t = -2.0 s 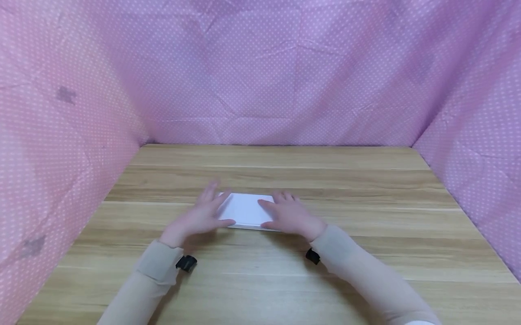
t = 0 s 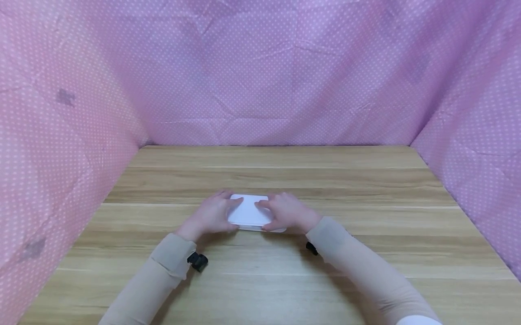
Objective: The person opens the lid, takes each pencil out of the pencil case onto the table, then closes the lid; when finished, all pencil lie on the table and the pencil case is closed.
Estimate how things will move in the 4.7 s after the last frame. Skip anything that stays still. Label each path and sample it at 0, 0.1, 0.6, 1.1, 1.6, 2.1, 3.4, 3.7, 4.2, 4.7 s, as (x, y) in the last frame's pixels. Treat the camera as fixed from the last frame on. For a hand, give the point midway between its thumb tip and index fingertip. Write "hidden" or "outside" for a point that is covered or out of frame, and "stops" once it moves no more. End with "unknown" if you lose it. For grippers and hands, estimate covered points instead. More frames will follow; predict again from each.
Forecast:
white hinged pencil case: (248, 211) (249, 211) (248, 210) (248, 211) (249, 205) (250, 198) stops
left hand: (238, 214) (239, 214) (230, 212) (228, 205) (226, 205) (225, 206) (223, 210) (224, 209) (219, 210) (217, 211)
right hand: (256, 219) (256, 218) (258, 212) (260, 206) (262, 185) (267, 176) (266, 176) (267, 174) (265, 175) (251, 193)

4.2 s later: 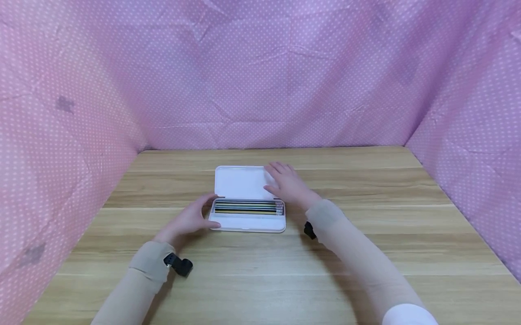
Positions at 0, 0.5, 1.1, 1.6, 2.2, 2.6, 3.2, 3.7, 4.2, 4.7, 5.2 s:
blue pencil: hidden hidden hidden (247, 211) (247, 212) (246, 212) (247, 198) (263, 187) (298, 180) (310, 187) (306, 193)
right hand: (262, 177) (248, 195) (251, 211) (251, 213) (253, 215) (252, 215) (251, 204) (267, 195) (296, 186) (307, 193) (303, 198)

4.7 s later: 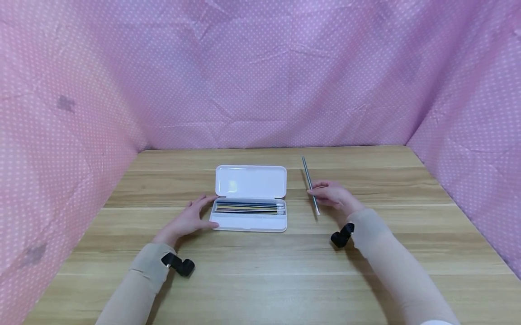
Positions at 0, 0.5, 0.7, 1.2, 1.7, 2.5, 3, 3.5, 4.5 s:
right hand: (308, 192) (304, 197) (304, 198) (303, 199) (304, 198) (297, 187) (270, 196) (252, 207) (254, 212)

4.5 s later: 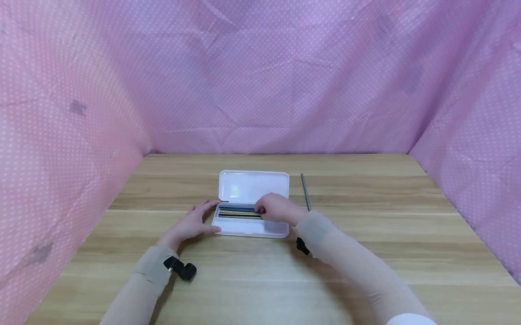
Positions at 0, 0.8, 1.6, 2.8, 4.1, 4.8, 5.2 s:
black pencil: (252, 218) (252, 212) (257, 200) (304, 181) (318, 198) stops
right hand: (257, 216) (256, 216) (257, 207) (303, 188) (316, 205) stops

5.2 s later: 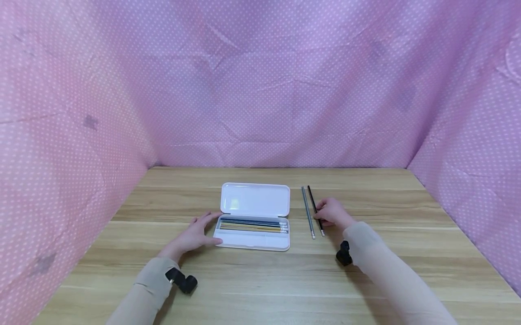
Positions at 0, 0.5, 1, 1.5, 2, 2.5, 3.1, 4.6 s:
right hand: (315, 217) (314, 218) (313, 217) (314, 215) (307, 204) (278, 207) (259, 217) (256, 227)

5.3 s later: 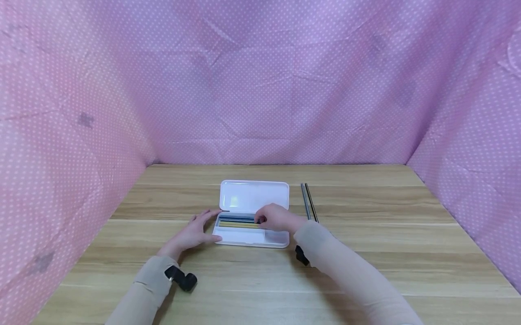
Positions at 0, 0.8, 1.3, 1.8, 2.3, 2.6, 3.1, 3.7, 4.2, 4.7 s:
yellow pencil: (252, 226) (251, 224) (253, 212) (262, 200) (282, 200) (300, 193) (318, 193) (322, 198) (324, 205) (322, 206)
right hand: (255, 229) (255, 229) (254, 217) (263, 207) (280, 205) (298, 199) (315, 196) (320, 203) (322, 209) (321, 209)

